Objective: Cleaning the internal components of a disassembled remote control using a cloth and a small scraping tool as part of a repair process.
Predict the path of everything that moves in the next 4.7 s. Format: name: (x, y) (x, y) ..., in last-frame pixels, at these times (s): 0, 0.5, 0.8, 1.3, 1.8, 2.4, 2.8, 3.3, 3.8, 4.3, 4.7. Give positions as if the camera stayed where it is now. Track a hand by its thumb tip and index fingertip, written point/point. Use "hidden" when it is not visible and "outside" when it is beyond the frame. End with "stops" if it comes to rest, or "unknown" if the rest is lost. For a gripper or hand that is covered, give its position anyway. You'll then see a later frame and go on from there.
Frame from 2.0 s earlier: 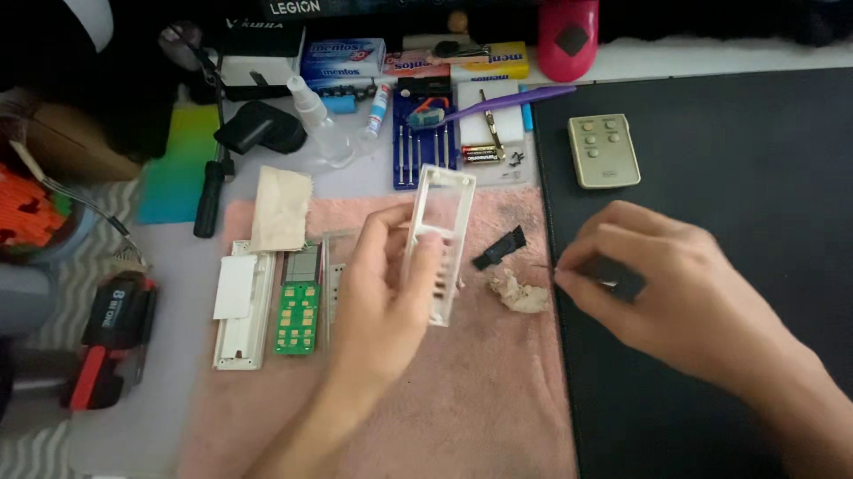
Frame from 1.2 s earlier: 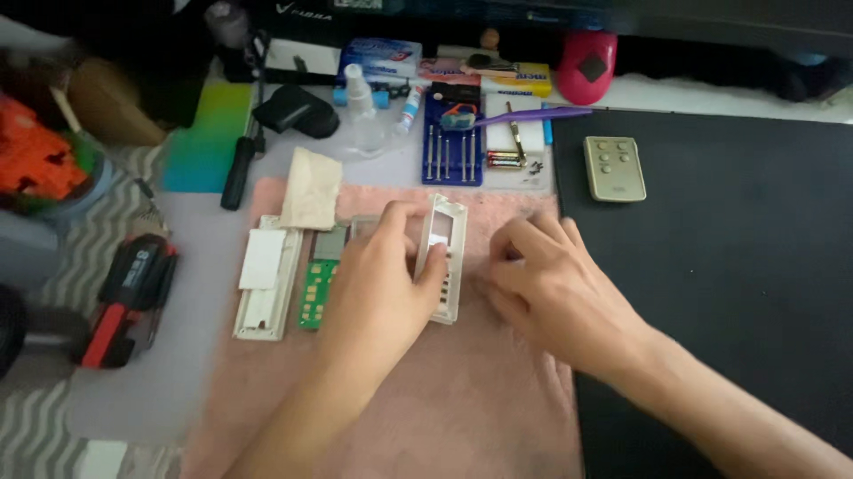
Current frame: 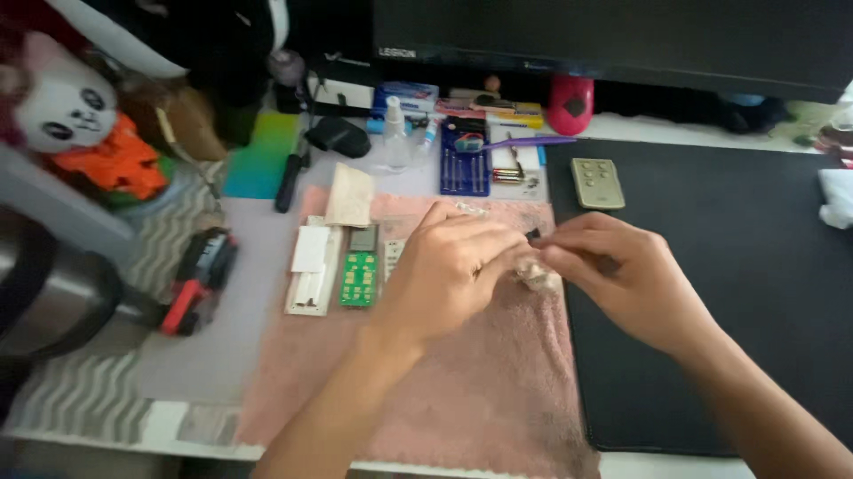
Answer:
crumpled beige tissue: (536, 274) (540, 282) (547, 297) (562, 328) (576, 330) (545, 323) (542, 323) (529, 329) (509, 328) (516, 346) (517, 328)
left hand: (527, 253)/(523, 246) outside outside (564, 361)/(543, 315) (581, 323)/(575, 323) (543, 301)/(547, 285) (530, 307)/(539, 285) (537, 335)/(514, 316) (475, 347)/(487, 338) (507, 336)/(513, 320) (506, 339)/(505, 321)
right hand: (546, 256)/(535, 250) (537, 293)/(513, 261) (555, 275)/(555, 273) (565, 304)/(547, 302) (587, 306)/(564, 327) (556, 312)/(553, 320) (557, 312)/(557, 320) (535, 347)/(530, 340) (524, 310)/(515, 313) (540, 336)/(513, 332) (584, 275)/(585, 263)

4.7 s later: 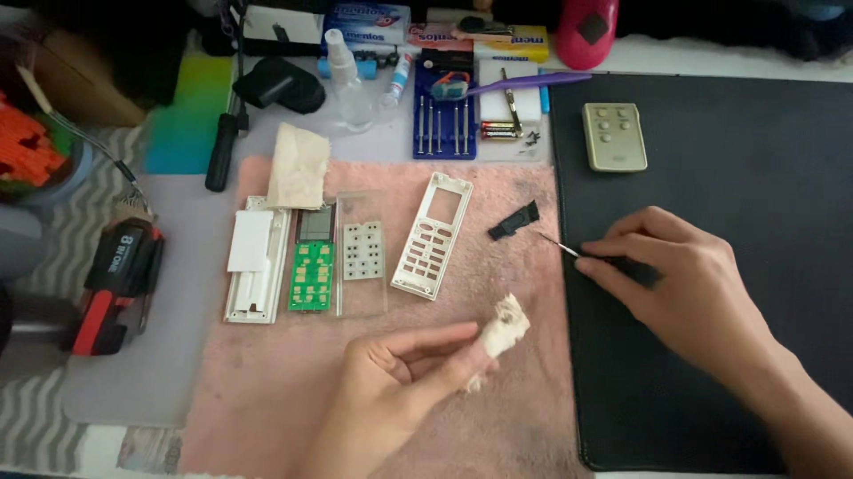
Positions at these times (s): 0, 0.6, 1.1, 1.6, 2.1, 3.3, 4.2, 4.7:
white remote front shell: (432, 234) (432, 234) (432, 234) (432, 234) (432, 234) (503, 234) (556, 264) (533, 259)
crumpled beige tissue: (498, 335) (499, 349) (512, 349) (513, 293) (531, 281) (599, 225) (621, 288) (578, 286)
thin metal precision screwdriver: (570, 250) (559, 348) hidden hidden hidden hidden hidden hidden
left hand: (480, 360)/(484, 328) (478, 339)/(497, 332) (489, 365)/(490, 346) (471, 317)/(463, 286) (516, 296)/(512, 304) (534, 214)/(528, 205) (528, 264)/(573, 230) (494, 248)/(557, 231)
right hand: (585, 267)/(587, 250) (536, 353)/(544, 358) (496, 365)/(476, 355) (509, 292)/(509, 305) (525, 294)/(505, 271) (573, 224)/(620, 269) (594, 278)/(623, 282) (577, 274)/(571, 244)

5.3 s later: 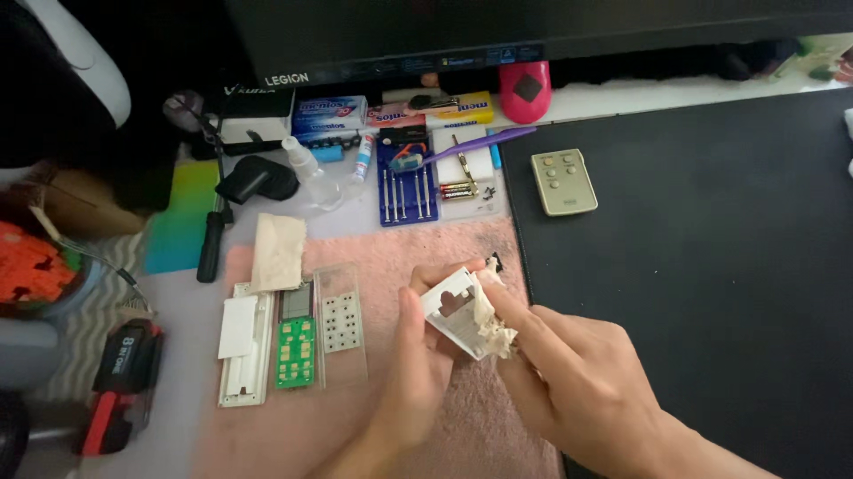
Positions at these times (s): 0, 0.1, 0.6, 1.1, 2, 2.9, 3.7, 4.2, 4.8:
white remote front shell: (457, 314) (447, 307) (424, 305) (437, 316) (454, 323) (424, 304) (409, 297) (409, 297) (427, 312)
crumpled beige tissue: (492, 322) (487, 333) (436, 311) (481, 304) (480, 314) (474, 314) (475, 334) (466, 333) (476, 335)
thin metal precision screwdriver: hidden hidden (537, 337) (531, 364) hidden hidden hidden hidden hidden
left hand: (415, 297)/(475, 273) (451, 311)/(474, 278) (429, 289)/(427, 284) (462, 318)/(466, 300) (419, 308)/(470, 291) (375, 272)/(418, 266) unknown
right hand: (511, 338)/(487, 281) (512, 345)/(480, 282) (520, 342)/(511, 323) (497, 340)/(496, 339) (498, 341)/(495, 324) (480, 347)/(485, 342) (477, 352)/(491, 349) (475, 344)/(485, 342) (460, 354)/(473, 333)

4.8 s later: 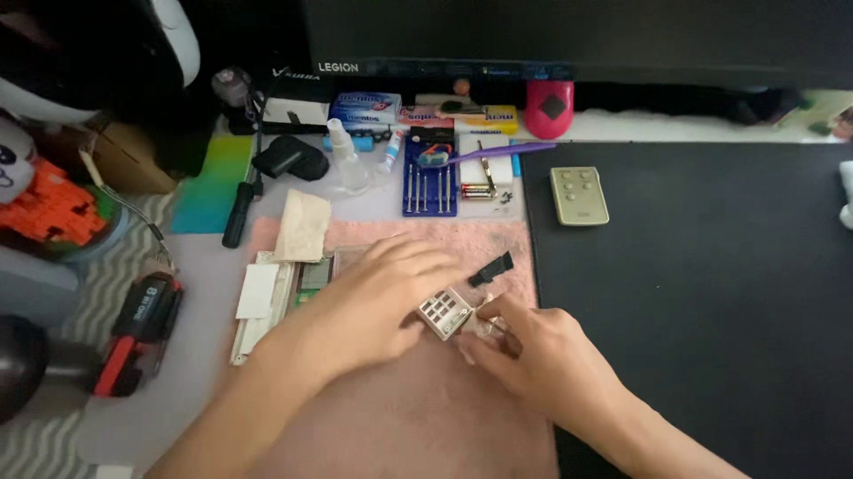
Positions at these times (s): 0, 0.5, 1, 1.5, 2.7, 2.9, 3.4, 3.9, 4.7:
white remote front shell: (437, 306) (436, 289) (487, 315) (484, 329) (426, 312) (425, 312) (418, 308) (395, 280) (401, 282)
crumpled beige tissue: (485, 330) (532, 270) (532, 284) (531, 279) (488, 307) (481, 309) (485, 326) (487, 328) (451, 366)
thin metal precision screwdriver: hidden (576, 310) (577, 311) (567, 339) hidden hidden hidden (534, 343) (496, 360)
left hand: (413, 323)/(471, 272) (486, 277)/(469, 274) (465, 257)/(529, 258) (458, 282)/(517, 276) (386, 274)/(451, 275) (384, 275)/(448, 273) (367, 269)/(434, 258) (337, 244)/(384, 224) (330, 270)/(390, 231)
right hand: (468, 346)/(482, 328) (540, 301)/(540, 294) (537, 286)/(535, 278) (529, 307)/(529, 298) (477, 344)/(482, 324) (477, 352)/(476, 331) (484, 367)/(494, 370) (507, 340)/(501, 345) (459, 361)/(453, 377)

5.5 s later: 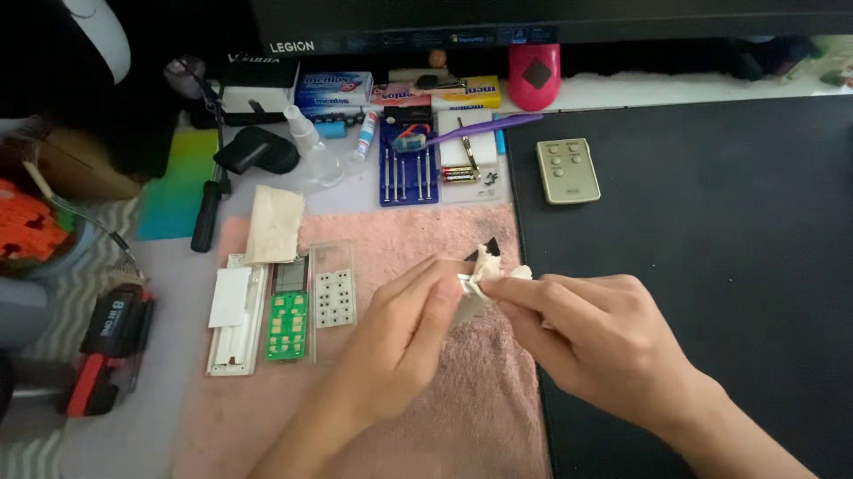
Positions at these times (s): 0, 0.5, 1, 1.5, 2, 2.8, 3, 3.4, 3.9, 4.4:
white remote front shell: (465, 295) (442, 309) (406, 341) (406, 341) (439, 311) (393, 370) (395, 379) (414, 374) (432, 382) (441, 370)
crumpled beige tissue: (490, 273) (498, 284) (498, 279) (505, 315) (510, 306) (507, 348) stops
thin metal precision screwdriver: hidden hidden hidden (547, 298) (553, 293) (563, 314) (566, 319) hidden hidden hidden
small torn tissue scrap: hidden hidden hidden hidden hidden hidden (547, 296) (547, 296) (537, 291) (529, 331)
left hand: (456, 280)/(492, 295) (466, 312)/(473, 289) (449, 291)/(471, 241) (418, 414)/(457, 318) (435, 356)/(424, 278) (412, 412)/(427, 324) (414, 427)/(423, 334) (425, 446)/(431, 347) (427, 464)/(442, 384) (440, 451)/(455, 371)
right hand: (507, 305)/(494, 288) (515, 318)/(490, 300) (523, 285)/(512, 273) (514, 309)/(511, 305) (522, 308)/(515, 301) (524, 329)/(479, 299) (548, 353)/(510, 268) (630, 293)/(612, 276) (581, 296)/(535, 292) (542, 336)/(562, 340)

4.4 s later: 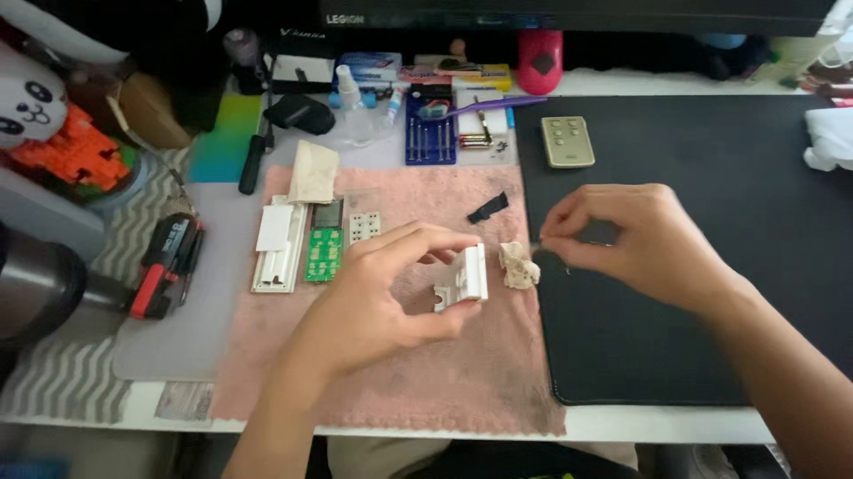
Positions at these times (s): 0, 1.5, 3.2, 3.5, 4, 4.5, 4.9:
white remote front shell: (462, 278) (443, 301) (454, 297) (454, 297) (447, 299) (454, 321) (453, 318)
small clear spray bottle: (353, 105) (353, 105) (497, 298) (551, 302) (554, 240) (367, 114) (368, 119)
left hand: (468, 314)/(482, 253) (432, 327)/(434, 275) (118, 430)/(147, 401) (394, 397)/(338, 366) (443, 342)/(423, 264) (441, 400)/(421, 279) (444, 388)/(454, 242)
right hand: (546, 250)/(562, 253) (465, 277)/(471, 285) (488, 312)/(470, 280) (532, 318)/(517, 280) (546, 242)/(534, 184) (354, 134)/(364, 90) (504, 219)/(491, 202)

